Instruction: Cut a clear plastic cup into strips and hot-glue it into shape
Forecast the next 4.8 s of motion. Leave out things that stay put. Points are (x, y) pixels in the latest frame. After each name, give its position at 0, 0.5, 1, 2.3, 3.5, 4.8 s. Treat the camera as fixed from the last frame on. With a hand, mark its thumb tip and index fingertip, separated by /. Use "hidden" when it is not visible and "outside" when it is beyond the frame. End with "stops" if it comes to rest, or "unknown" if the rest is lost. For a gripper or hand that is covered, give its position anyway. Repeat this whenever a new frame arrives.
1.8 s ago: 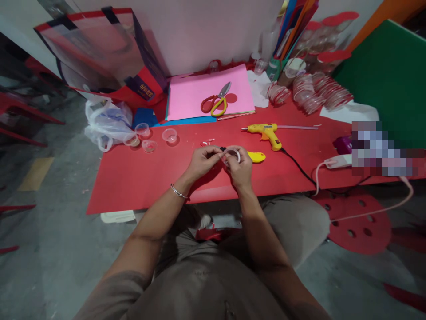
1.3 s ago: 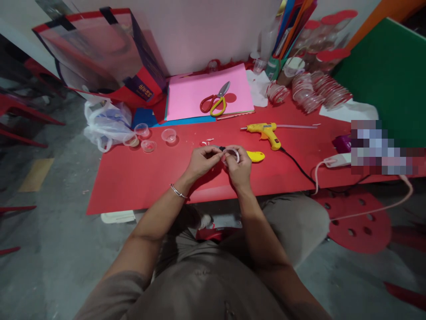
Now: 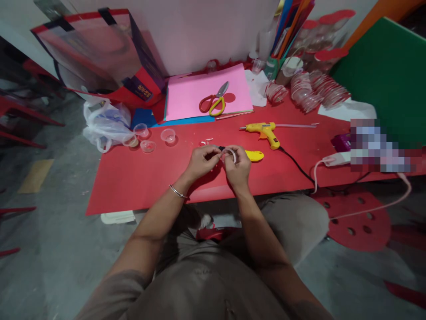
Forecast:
left hand: (222, 155)/(222, 158) (219, 158)/(216, 163) (216, 159)/(214, 163) (198, 132)/(212, 138) (217, 146)/(214, 149) (218, 150)/(219, 157)
right hand: (226, 154)/(226, 151) (222, 156)/(221, 153) (229, 152)/(223, 151) (232, 150)/(220, 150) (239, 146)/(227, 144) (227, 149)/(225, 145)

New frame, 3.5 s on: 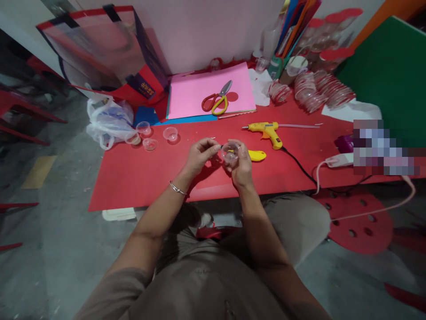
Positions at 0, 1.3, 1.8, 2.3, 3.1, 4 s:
left hand: (220, 145)/(217, 148) (220, 149)/(221, 156) (218, 152)/(217, 158) (217, 153)/(216, 159) (222, 151)/(218, 158) (222, 149)/(217, 151)
right hand: (242, 145)/(230, 143) (230, 148)/(228, 144) unknown

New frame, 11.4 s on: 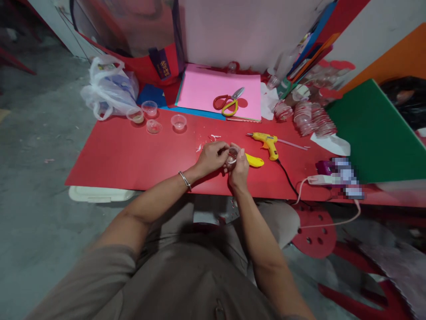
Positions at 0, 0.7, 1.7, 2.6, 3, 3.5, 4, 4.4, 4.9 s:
left hand: (227, 151)/(231, 153) (227, 148)/(229, 147) (225, 144)/(226, 150) (227, 142)/(224, 146) (227, 145)/(226, 145) (224, 144)/(227, 144) (227, 142)/(223, 145) (222, 129)/(217, 146) (229, 147)/(228, 149)
right hand: (243, 150)/(230, 146) (242, 151)/(233, 146) (240, 151)/(233, 145) (236, 152)/(234, 143) (237, 152)/(235, 144) (238, 151)/(236, 143) (239, 151)/(235, 143) (243, 151)/(238, 143) (247, 151)/(243, 141)

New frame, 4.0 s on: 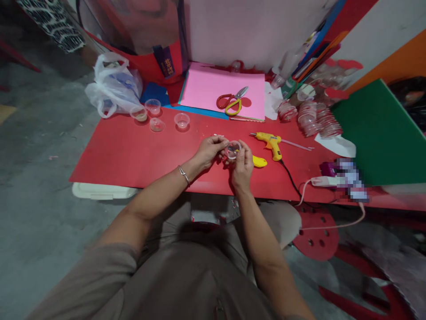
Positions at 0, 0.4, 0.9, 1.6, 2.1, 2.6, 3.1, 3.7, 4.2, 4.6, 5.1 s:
left hand: (230, 141)/(227, 144) (225, 128)/(220, 145) (232, 146)/(231, 148) (227, 147)/(228, 150) (227, 145)/(228, 147) (232, 142)/(228, 146) (232, 142)/(228, 146) (232, 140)/(224, 144) (228, 141)/(223, 142) (228, 140)/(223, 143) (226, 135)/(223, 139)
right hand: (242, 151)/(238, 142) (246, 151)/(242, 142) (251, 151)/(246, 140) (246, 151)/(244, 140) (242, 153)/(242, 141) (242, 154)/(243, 141) (242, 155)/(244, 141) (238, 152)/(238, 142) (230, 154)/(236, 143) (230, 154)/(235, 142) (236, 151)/(243, 139)

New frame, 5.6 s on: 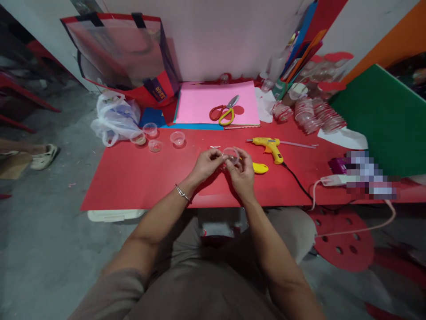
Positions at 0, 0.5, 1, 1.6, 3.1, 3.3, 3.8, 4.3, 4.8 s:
left hand: (230, 155)/(222, 161) (226, 154)/(224, 158) (227, 152)/(221, 156) (227, 154)/(222, 158) (224, 156)/(219, 161) stops
right hand: (228, 162)/(235, 150) (235, 157)/(231, 154) (232, 158)/(232, 148) (226, 160)/(228, 149) (224, 162)/(223, 151) stops

